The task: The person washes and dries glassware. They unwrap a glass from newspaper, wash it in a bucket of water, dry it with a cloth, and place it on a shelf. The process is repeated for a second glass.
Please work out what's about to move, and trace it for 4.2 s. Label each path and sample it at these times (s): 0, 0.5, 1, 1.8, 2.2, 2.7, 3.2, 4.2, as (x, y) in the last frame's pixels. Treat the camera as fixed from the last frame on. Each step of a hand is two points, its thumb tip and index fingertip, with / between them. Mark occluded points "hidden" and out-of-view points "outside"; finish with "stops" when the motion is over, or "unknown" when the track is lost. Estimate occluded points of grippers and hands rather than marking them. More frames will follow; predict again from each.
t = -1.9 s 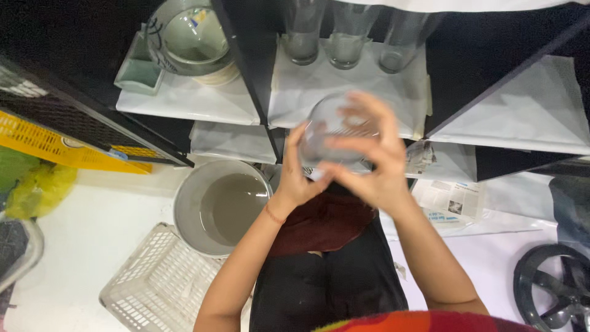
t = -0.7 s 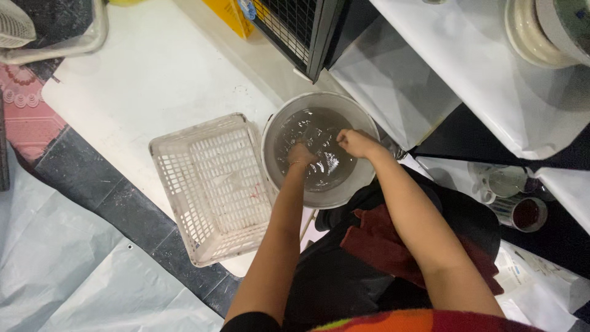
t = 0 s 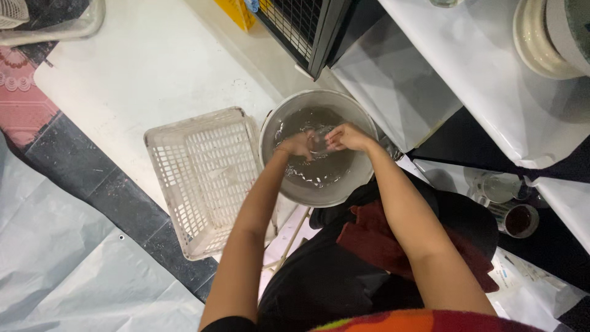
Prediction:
clear drinking glass: (320, 142) (307, 151) (311, 156) (309, 159) (314, 146) (319, 153) (318, 142) (314, 151)
left hand: (312, 162)/(317, 137) (305, 165)/(315, 134) (304, 168)/(317, 144) (306, 173)/(317, 146) (317, 151)/(316, 130) (315, 161)/(322, 138) (316, 149)/(318, 128) (317, 164)/(322, 140)
right hand: (332, 142)/(324, 139) (307, 157)/(303, 160) (312, 161)/(311, 162) (312, 168)/(309, 169) (314, 146)/(309, 142) (314, 159)/(309, 155) (311, 139)/(309, 140) (314, 158)/(314, 158)

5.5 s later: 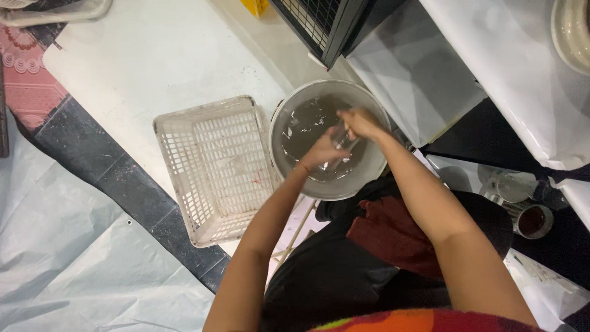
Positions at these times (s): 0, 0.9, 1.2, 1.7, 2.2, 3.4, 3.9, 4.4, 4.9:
clear drinking glass: (339, 143) (328, 134) (335, 141) (333, 137) (330, 128) (334, 143) (339, 138) (335, 141) (336, 143)
left hand: (350, 154)/(339, 125) (338, 130)/(330, 135) (336, 117)/(346, 124) (321, 115)/(333, 118) (319, 107)/(319, 122) (328, 117)/(335, 134) (334, 115)/(341, 118) (337, 118)/(345, 121) (342, 154)/(332, 141)
right hand: (340, 112)/(348, 129) (333, 135)/(343, 112) (327, 148)/(328, 146) (328, 135)/(329, 139) (341, 152)/(349, 127) (351, 159)/(356, 142) (336, 152)/(345, 154) (339, 144)/(343, 122) (344, 151)/(344, 142)

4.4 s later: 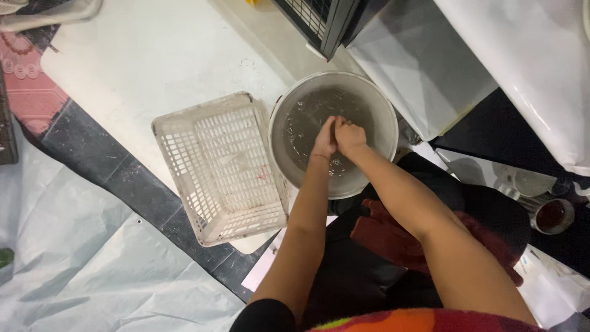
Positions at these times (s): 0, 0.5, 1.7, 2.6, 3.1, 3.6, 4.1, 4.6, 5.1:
clear drinking glass: (335, 135) (336, 136) (320, 135) (322, 131) (327, 135) (326, 136) (326, 130) (331, 137) (328, 139)
left hand: (335, 110)/(344, 113) (342, 148)/(332, 135) (321, 152)/(323, 125) (317, 137)/(324, 119) (315, 145)/(326, 124) (326, 144)/(330, 124) (323, 140)/(329, 118) (332, 151)/(337, 127) (327, 157)/(336, 128)
right hand: (338, 138)/(341, 115) (344, 145)/(344, 135) (320, 143)/(319, 139) (328, 133)/(326, 131) (329, 141)/(319, 139) (318, 140)/(313, 141) (322, 137)/(319, 135) (335, 146)/(331, 145) (332, 147)/(327, 148)

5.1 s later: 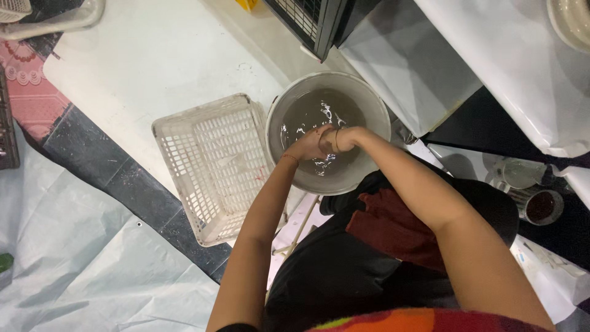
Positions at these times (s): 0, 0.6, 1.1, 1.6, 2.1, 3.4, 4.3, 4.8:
clear drinking glass: (327, 141) (335, 132) (316, 130) (316, 132) (318, 131) (298, 145) (286, 137) (299, 126)
left hand: (326, 159)/(335, 130) (330, 156)/(322, 136) (282, 133)/(289, 129) (279, 133)/(286, 131) (282, 132)/(291, 130) (260, 127)/(263, 119) (246, 114)/(242, 102) (323, 128)/(300, 108)
right hand: (332, 148)/(326, 150) (342, 101)/(337, 119) (327, 98)/(314, 126) (320, 116)/(297, 131) (326, 118)/(303, 130) (309, 134)/(273, 130) (300, 133)/(273, 128) (326, 100)/(321, 113)

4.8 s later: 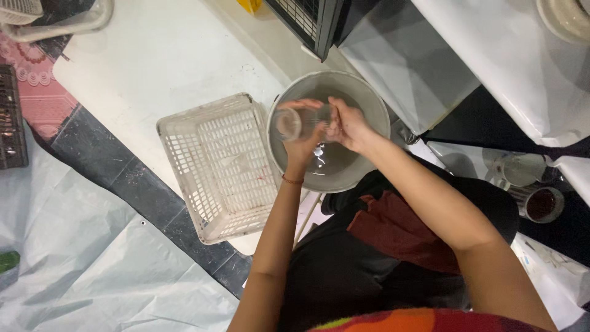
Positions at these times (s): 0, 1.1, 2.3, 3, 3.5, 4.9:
clear drinking glass: (304, 123) (321, 131) (330, 118) (336, 124) (336, 121) (339, 139)
left hand: (327, 123)/(304, 104) (339, 130)/(331, 107) (338, 129)/(320, 114) (330, 106)/(326, 108) (316, 105)/(328, 106) (294, 118)/(320, 105)
right hand: (331, 96)/(327, 109) (313, 109)/(321, 116) (338, 114)/(344, 109) (334, 136)/(351, 123) (334, 132)/(338, 120) (368, 161)/(374, 142)

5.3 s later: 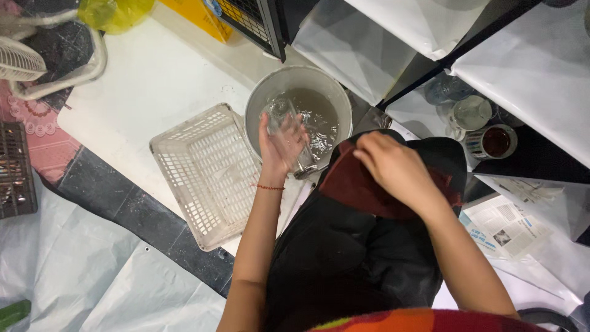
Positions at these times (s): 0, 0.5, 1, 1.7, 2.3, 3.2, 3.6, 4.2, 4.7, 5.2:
clear drinking glass: (289, 136) (289, 143) (283, 150) (287, 140) (289, 137) hidden hidden hidden hidden (309, 127)
maroon cloth: (373, 184) (358, 97) (336, 105) (328, 119) (340, 113) (294, 150) (293, 147) (317, 104) (304, 119) (309, 131)
left hand: (262, 116)/(289, 116) (261, 113)/(303, 110) (248, 118)/(296, 112) (251, 112)/(294, 100) (256, 111)/(293, 98) (285, 132)/(305, 122) (288, 134)/(306, 123) (263, 129)/(274, 113) (286, 131)/(299, 116) (278, 141)/(295, 121)
right hand: (356, 157)/(363, 147) (368, 85)/(359, 95) (310, 71)/(323, 61) (333, 126)/(345, 119) (345, 101)/(348, 94) (318, 159)/(325, 144) (311, 167)/(339, 108) (306, 126)/(331, 88) (295, 142)/(324, 104) (333, 148)/(336, 110)

